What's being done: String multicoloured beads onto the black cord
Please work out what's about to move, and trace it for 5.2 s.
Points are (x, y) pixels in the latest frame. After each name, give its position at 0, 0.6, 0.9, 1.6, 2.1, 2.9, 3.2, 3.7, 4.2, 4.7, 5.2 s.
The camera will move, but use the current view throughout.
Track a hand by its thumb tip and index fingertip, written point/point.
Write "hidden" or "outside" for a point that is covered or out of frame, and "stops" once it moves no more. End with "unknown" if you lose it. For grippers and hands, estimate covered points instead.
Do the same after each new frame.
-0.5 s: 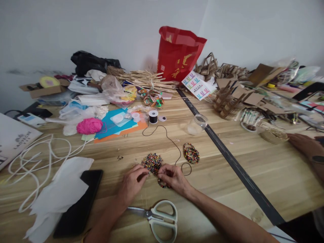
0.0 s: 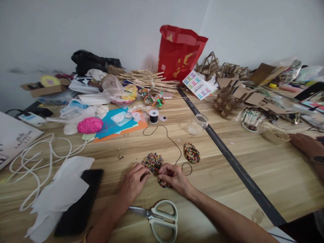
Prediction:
left hand: (147, 174)/(151, 174) (148, 173)/(151, 176) (147, 176)/(149, 176) (153, 182)/(152, 180) (153, 182)/(152, 179) (154, 183)/(153, 181) (154, 183)/(153, 181) (154, 183)/(154, 182) (154, 184)/(153, 183) (154, 183)/(153, 180) (154, 183)/(154, 179)
right hand: (157, 177)/(160, 175) (158, 175)/(160, 177) (157, 178)/(160, 179) (156, 183)/(159, 184) stops

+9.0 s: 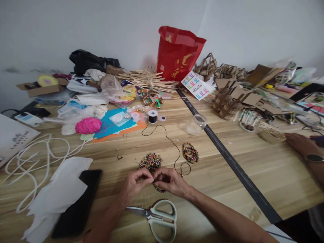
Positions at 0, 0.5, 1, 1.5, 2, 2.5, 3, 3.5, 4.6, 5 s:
left hand: (153, 179)/(152, 182) (152, 178)/(151, 181) (142, 169)/(143, 171) (141, 172)/(145, 174) (138, 170)/(142, 172) (134, 169)/(138, 169) (136, 169)/(139, 170) (148, 179)/(148, 179) (151, 183)/(152, 183) (152, 184)/(153, 183)
right hand: (153, 185)/(154, 183) (154, 181)/(156, 182) (156, 178)/(158, 179) (156, 174)/(158, 176) (156, 174)/(158, 176) (155, 175)/(158, 176) (155, 176)/(158, 177) (155, 178)/(158, 178) (155, 183)/(157, 185) (154, 184)/(157, 185)

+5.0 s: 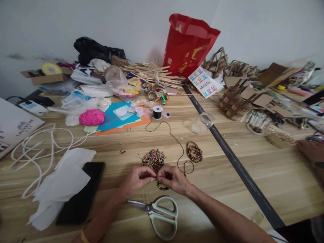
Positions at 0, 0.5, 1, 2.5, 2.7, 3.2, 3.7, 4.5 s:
left hand: (154, 180)/(155, 179) (154, 179)/(157, 178) (154, 179)/(156, 179) (156, 178)/(154, 181) (156, 178)/(155, 182) (153, 174)/(158, 171) (164, 189)/(167, 195) (158, 175)/(154, 185)

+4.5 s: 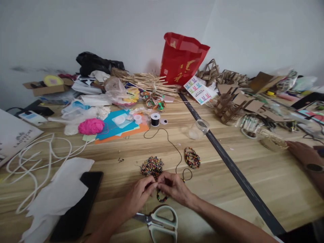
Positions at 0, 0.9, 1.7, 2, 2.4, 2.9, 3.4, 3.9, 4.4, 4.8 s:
left hand: (157, 183)/(153, 194) (153, 183)/(151, 192) (147, 173)/(146, 178) (150, 176)/(153, 178) (148, 178)/(152, 180) (151, 177)/(153, 181) (148, 186)/(148, 186) (149, 188)/(148, 185) stops
right hand: (156, 186)/(159, 187) (156, 185)/(157, 187) (162, 186)/(163, 193) (165, 187)/(164, 191) (165, 187)/(165, 190) (165, 187)/(164, 190) (156, 188)/(157, 190) stops

